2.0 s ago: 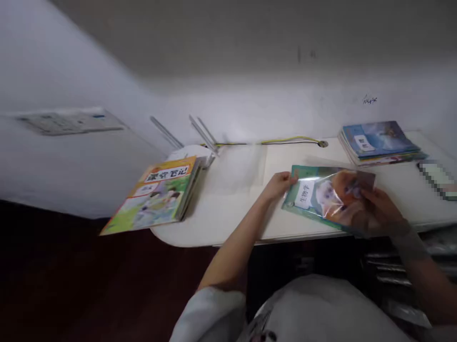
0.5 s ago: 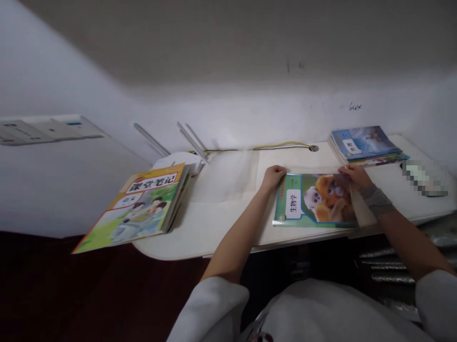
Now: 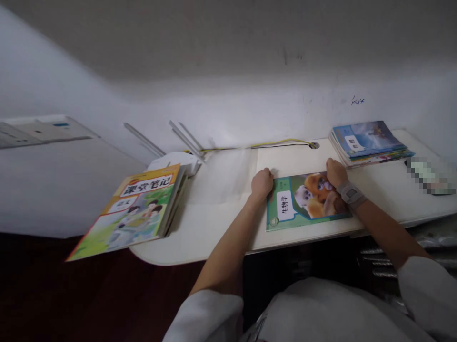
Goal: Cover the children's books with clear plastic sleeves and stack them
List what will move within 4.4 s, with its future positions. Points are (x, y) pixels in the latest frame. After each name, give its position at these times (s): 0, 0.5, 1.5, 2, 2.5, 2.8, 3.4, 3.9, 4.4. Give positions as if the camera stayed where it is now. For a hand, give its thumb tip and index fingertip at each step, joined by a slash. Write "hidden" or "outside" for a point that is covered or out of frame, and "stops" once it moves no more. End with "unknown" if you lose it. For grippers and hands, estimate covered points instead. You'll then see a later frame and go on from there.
left hand: (271, 175)/(272, 177) (301, 188)/(292, 175) (301, 186)/(296, 173) (277, 186)/(266, 178) (266, 177)/(259, 171) (270, 178)/(268, 173) (268, 176)/(265, 179) (289, 170)/(290, 171) (293, 166)/(288, 174)
right hand: (330, 165)/(326, 166) (326, 165)/(321, 158) (297, 177)/(295, 174) (312, 180)/(312, 170) (312, 178)/(310, 171) (311, 175)/(309, 170) (321, 169)/(323, 172) (319, 164)/(326, 170) (298, 164)/(302, 168)

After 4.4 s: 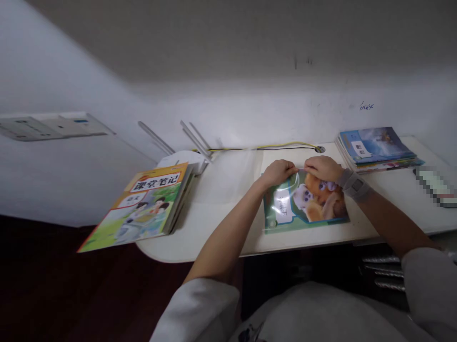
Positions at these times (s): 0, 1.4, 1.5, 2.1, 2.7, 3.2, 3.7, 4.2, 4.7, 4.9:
green biology textbook with monkeys in a clear cover: (305, 199) (306, 202) (306, 202) (312, 217) (318, 235) (390, 135) (381, 142) (375, 148) stops
left hand: (299, 169)/(294, 178) (278, 175)/(274, 178) (277, 172)/(274, 178) (273, 224)/(267, 240) (278, 246)/(275, 238) (352, 142)/(355, 140) (351, 138)/(347, 140) (209, 189)/(197, 185) (209, 194)/(206, 190) (225, 184)/(219, 173)
right hand: (304, 168)/(307, 172) (315, 186)/(319, 174) (315, 186)/(318, 174) (314, 194)/(316, 180) (345, 199)/(337, 191) (358, 196)/(353, 189) (358, 197)/(353, 190) (359, 200)/(355, 193) (360, 200)/(357, 193) (357, 200)/(353, 191)

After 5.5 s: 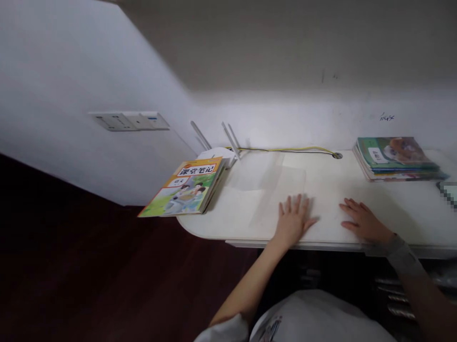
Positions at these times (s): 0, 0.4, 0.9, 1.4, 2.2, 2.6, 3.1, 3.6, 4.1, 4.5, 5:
yellow and green class notes book: (183, 187) (183, 187) (184, 188) (208, 170) (286, 205) (286, 206) (286, 205) (290, 201) (303, 203) (309, 203) (309, 203)
clear plastic book sleeve: (284, 195) (280, 200) (271, 206) (271, 206) (271, 206) (271, 206) (271, 206) (271, 206) (271, 206) (271, 206) (315, 206)
left hand: (314, 221)/(310, 203) (310, 225)/(302, 206) (217, 189)/(201, 179) (198, 172)/(195, 158) (264, 206)/(261, 196) (266, 211)/(261, 203) (264, 207)/(262, 213) (305, 223)/(303, 199) (345, 227)/(336, 205) (349, 229)/(346, 211) (343, 232)/(345, 220)
right hand: (344, 222)/(340, 207) (364, 214)/(358, 204) (312, 238)/(305, 220) (325, 230)/(322, 212) (324, 232)/(320, 216) (310, 242)/(305, 224) (311, 241)/(306, 223) (332, 221)/(331, 207) (351, 219)/(351, 208) (355, 218)/(355, 203) (352, 218)/(352, 207)

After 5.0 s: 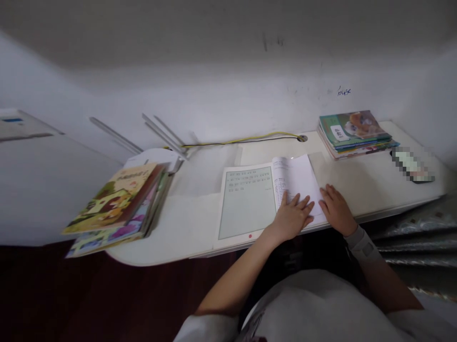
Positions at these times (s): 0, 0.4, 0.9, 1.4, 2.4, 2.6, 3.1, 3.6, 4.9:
left hand: (313, 218)/(315, 205) (312, 215)/(313, 200) (314, 180)/(310, 167) (314, 181)/(311, 170) (312, 184)/(311, 167) (311, 184)/(311, 167) (309, 184)/(307, 169) (310, 183)/(306, 170) (314, 208)/(310, 182)
right hand: (321, 202)/(320, 190) (312, 177)/(311, 177) (311, 163)/(311, 164) (312, 163)/(312, 164) (313, 164)/(312, 157) (314, 164)/(310, 158) (306, 163)/(309, 164) (309, 162)/(308, 163) (317, 185)/(318, 168)

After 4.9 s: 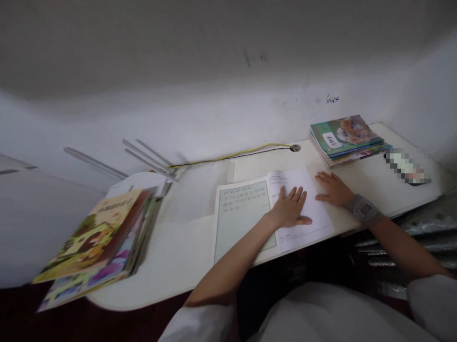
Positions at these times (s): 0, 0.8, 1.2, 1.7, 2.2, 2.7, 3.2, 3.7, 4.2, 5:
yellow and green class notes book: (272, 212) (281, 211) (281, 210) (283, 208) (285, 210) (283, 212) (287, 210) (287, 210) (291, 208) (286, 206)
clear plastic book sleeve: (281, 210) (287, 210) (288, 209) (290, 208) (288, 209) (277, 217) (284, 214) (285, 213) (281, 214) (276, 213)
left hand: (314, 222)/(307, 193) (324, 221)/(318, 188) (315, 222)/(305, 190) (319, 218)/(307, 191) (262, 203)/(246, 188) (215, 210)/(208, 200) (236, 231)/(236, 211) (228, 237)/(227, 218) (221, 231)/(218, 213) (207, 234)/(201, 218)
right hand: (315, 196)/(315, 177) (316, 199)/(312, 180) (316, 199)/(313, 180) (315, 201)/(313, 180) (316, 198)/(315, 181) (293, 231)/(289, 212) (306, 222)/(301, 198) (310, 225)/(306, 198) (312, 223)/(308, 199) (311, 221)/(305, 198)

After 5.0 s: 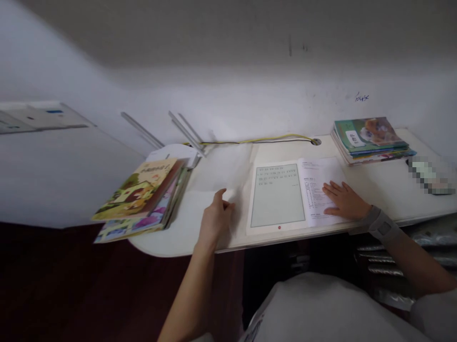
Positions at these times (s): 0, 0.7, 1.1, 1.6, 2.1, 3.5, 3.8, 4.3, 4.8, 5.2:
yellow and green class notes book: (302, 194) (303, 196) (304, 196) (307, 196) (309, 196) (316, 196) stops
clear plastic book sleeve: (298, 195) (307, 201) (307, 201) (307, 201) (307, 201) (305, 203) stops
left hand: (230, 206)/(225, 191) (249, 197)/(248, 195) (274, 193)/(277, 191) (311, 196)/(307, 180) (268, 210)/(260, 198) (271, 206)/(264, 190) (281, 213)/(278, 197) (281, 214)/(277, 196) (279, 215)/(277, 195) (284, 216)/(284, 202)
right hand: (325, 211)/(321, 190) (310, 223)/(304, 206) (310, 223)/(304, 206) (353, 195)/(346, 186) (359, 200)/(352, 188) (277, 201)/(275, 191) (280, 189)/(276, 178) (288, 180)/(291, 164) (286, 183)/(288, 168) (285, 173)/(288, 160)

